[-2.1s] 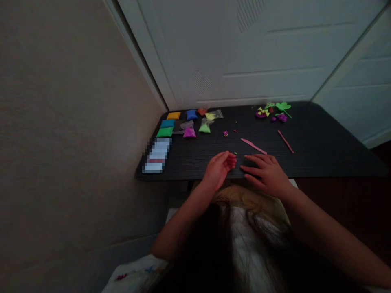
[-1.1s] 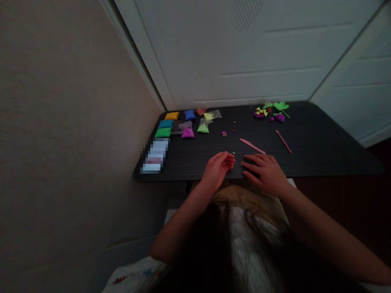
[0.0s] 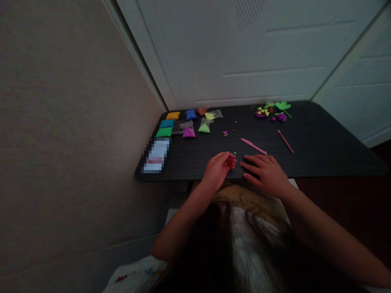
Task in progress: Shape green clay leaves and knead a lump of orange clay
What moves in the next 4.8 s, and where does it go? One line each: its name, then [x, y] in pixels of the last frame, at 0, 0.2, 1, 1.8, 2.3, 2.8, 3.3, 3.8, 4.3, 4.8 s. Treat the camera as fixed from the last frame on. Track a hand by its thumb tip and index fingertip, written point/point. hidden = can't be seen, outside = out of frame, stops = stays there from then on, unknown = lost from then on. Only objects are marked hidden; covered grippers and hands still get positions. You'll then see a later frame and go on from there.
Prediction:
right hand: [246, 176]/[241, 165] [246, 177]/[240, 166] [246, 179]/[239, 166] [245, 180]/[240, 164] [248, 173]/[242, 164] [252, 166]/[251, 167] [245, 168]/[244, 169] [248, 172]/[243, 167] [247, 174]/[243, 166] [247, 173]/[244, 163]

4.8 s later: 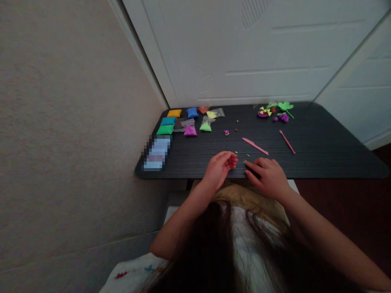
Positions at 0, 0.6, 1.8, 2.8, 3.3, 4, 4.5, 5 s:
small green clay strip: [244, 161] [244, 162] [248, 153] [236, 148] stops
left hand: [231, 154]/[235, 157] [231, 153]/[235, 156] [221, 146]/[225, 149] [222, 145]/[225, 142] [207, 139]/[208, 134] [233, 154]/[235, 153] [233, 152]/[234, 155] [231, 150]/[234, 152]
right hand: [248, 173]/[245, 163] [248, 170]/[245, 160] [252, 152]/[251, 151] [248, 138]/[245, 135] [247, 144]/[244, 138] [258, 130]/[256, 128] [258, 128]/[266, 137] [265, 126]/[272, 134]

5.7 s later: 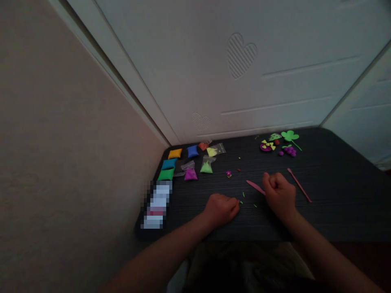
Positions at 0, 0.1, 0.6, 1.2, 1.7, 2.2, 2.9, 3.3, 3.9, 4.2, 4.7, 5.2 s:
left hand: [238, 204]/[233, 207] [239, 204]/[233, 208] [236, 199]/[231, 203] [228, 190]/[225, 194] [205, 188]/[203, 191] [201, 189]/[200, 193] [203, 190]/[202, 194] [228, 199]/[226, 197] [239, 204]/[242, 202] [235, 200]/[237, 202] [246, 201]/[244, 205] [243, 199]/[244, 204]
right hand: [264, 176]/[275, 190] [261, 180]/[272, 195] [286, 174]/[291, 176] [285, 177]/[287, 173] [282, 174]/[282, 170] [277, 174]/[278, 170] [276, 176]/[276, 172] [280, 179]/[280, 175] [270, 188]/[267, 184] [254, 193]/[248, 192] [247, 201]/[242, 198] [247, 199]/[244, 196]

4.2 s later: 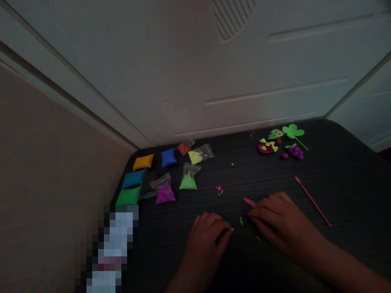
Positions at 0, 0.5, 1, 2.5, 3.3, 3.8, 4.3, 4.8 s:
small green clay piece: [232, 230] [237, 235] [245, 244] [242, 245] [244, 237] [243, 242] [242, 248] [242, 250]
left hand: [230, 231]/[234, 232] [250, 248]/[247, 251] [245, 244]/[247, 252] [208, 225]/[213, 227] stops
right hand: [257, 223]/[250, 221] [252, 249]/[244, 246] [252, 245]/[247, 244] [254, 263]/[243, 249] [253, 263]/[244, 244] [252, 266]/[243, 247] [252, 265]/[242, 250] [251, 268]/[242, 252]

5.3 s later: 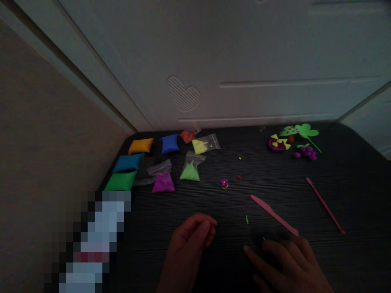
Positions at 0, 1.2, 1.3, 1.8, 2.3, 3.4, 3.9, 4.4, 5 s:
small green clay piece: hidden [254, 252] [254, 252] [252, 249] [253, 249] [255, 252] [255, 252] [257, 252] [263, 255]
left hand: [209, 219]/[213, 222] [236, 237]/[237, 229] [236, 237]/[237, 227] [237, 236]/[238, 229] stops
right hand: [254, 270]/[245, 249] [278, 265]/[259, 239] [276, 266]/[258, 245] [257, 254]/[257, 243] [258, 256]/[259, 248] [273, 258]/[258, 236] [269, 266]/[259, 245] [262, 255]/[262, 248] [282, 273]/[268, 247]

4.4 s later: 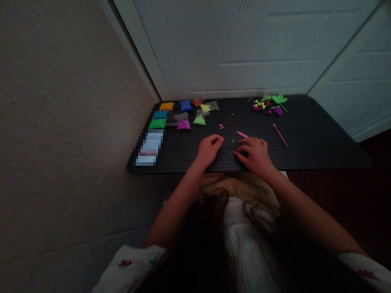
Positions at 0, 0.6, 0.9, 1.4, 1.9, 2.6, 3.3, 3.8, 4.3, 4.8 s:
left hand: [223, 138]/[224, 142] [223, 138]/[225, 141] [224, 138]/[225, 142] [223, 138]/[225, 141] [223, 138]/[225, 141] [224, 139]/[225, 141] [229, 145]/[229, 145] stops
right hand: [237, 153]/[237, 153] [245, 157]/[240, 150] [239, 164]/[236, 152] [240, 162]/[240, 151] [239, 163]/[238, 152] [244, 159]/[240, 149] [240, 154]/[241, 153] [245, 150]/[242, 148] [246, 156]/[241, 148] [245, 159]/[241, 149]

